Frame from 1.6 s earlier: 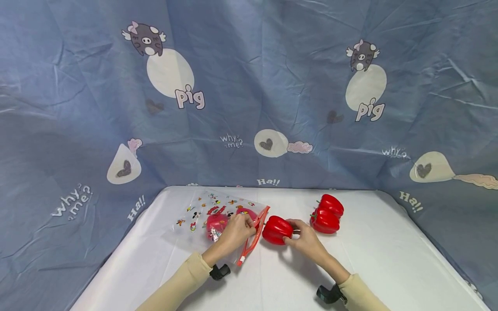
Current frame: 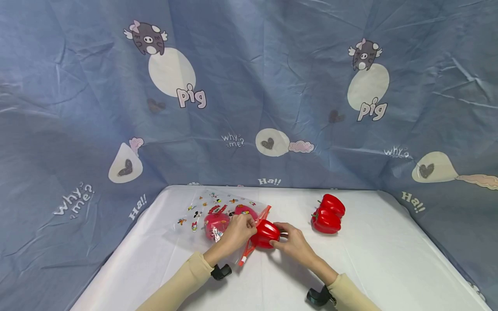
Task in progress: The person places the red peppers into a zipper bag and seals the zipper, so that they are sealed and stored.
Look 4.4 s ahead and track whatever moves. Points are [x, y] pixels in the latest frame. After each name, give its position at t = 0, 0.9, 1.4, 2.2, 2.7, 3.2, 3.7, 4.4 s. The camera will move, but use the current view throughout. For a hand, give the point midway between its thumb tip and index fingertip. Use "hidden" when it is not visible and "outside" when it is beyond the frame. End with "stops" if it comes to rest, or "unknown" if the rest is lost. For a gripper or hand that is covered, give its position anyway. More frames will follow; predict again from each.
red bell pepper: [265, 234] [261, 233] [257, 233] [252, 230] [251, 228] [248, 226] [244, 224] [239, 222]
right hand: [265, 233] [261, 231] [256, 231] [253, 230] [253, 229] stops

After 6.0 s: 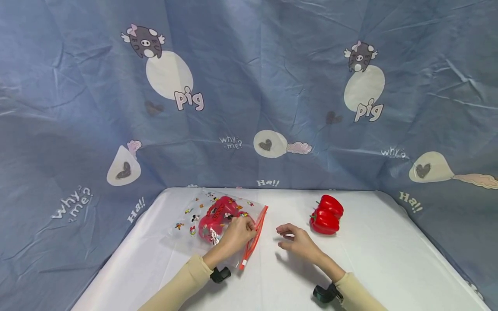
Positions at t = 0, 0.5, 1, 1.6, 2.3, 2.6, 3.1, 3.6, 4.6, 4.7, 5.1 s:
red bell pepper: [324, 223] [324, 223] [324, 223] [324, 223] [325, 223] [324, 223] [324, 223] [324, 223] [317, 221] [314, 222] [305, 222]
right hand: [270, 237] [279, 228] [298, 218] [315, 212] [321, 215] [322, 217] [323, 220] [323, 222] [315, 221] [313, 221] [304, 221]

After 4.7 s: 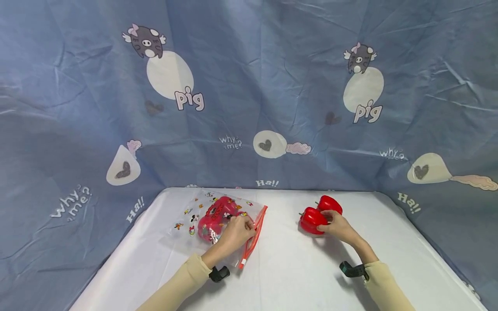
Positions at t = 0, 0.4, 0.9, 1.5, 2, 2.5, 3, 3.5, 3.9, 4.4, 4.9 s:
red bell pepper: [314, 222] [304, 222] [291, 225] [282, 226] [275, 227] [270, 227] [268, 228] [264, 229] [258, 228] [253, 229] [248, 228]
right hand: [312, 221] [303, 221] [289, 223] [280, 224] [272, 226] [267, 225] [265, 227] [261, 227] [256, 227] [254, 231] [253, 231]

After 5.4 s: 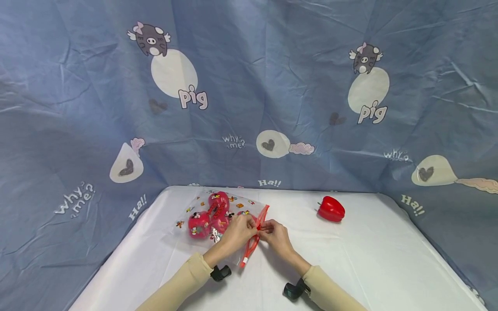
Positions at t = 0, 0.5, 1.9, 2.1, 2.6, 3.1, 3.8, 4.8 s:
right hand: [252, 229] [250, 228] [268, 226] [271, 223] [285, 214] [302, 205] [321, 202] [331, 207]

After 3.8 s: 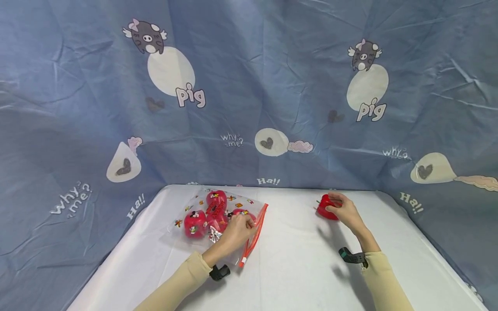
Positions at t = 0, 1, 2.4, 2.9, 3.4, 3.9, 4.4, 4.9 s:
red bell pepper: [329, 207] [330, 207] [322, 205] [302, 207] [288, 213] [278, 221] [271, 227] [265, 235]
right hand: [320, 200] [330, 205] [320, 207] [301, 208] [287, 214] [277, 222] [271, 228] [264, 234]

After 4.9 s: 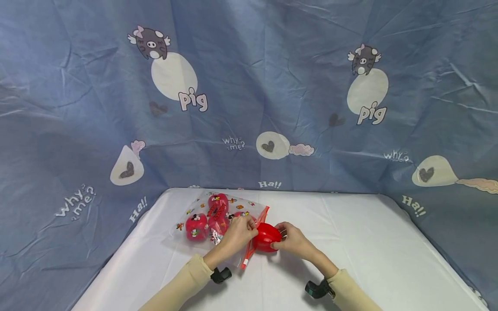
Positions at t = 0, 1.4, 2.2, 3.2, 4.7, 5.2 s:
red bell pepper: [267, 238] [253, 237] [247, 236] [244, 231] stops
left hand: [247, 230] [248, 231] [248, 230] [248, 231] [239, 260] [238, 265]
right hand: [266, 237] [253, 237] [246, 241] [249, 244] [242, 260] unknown

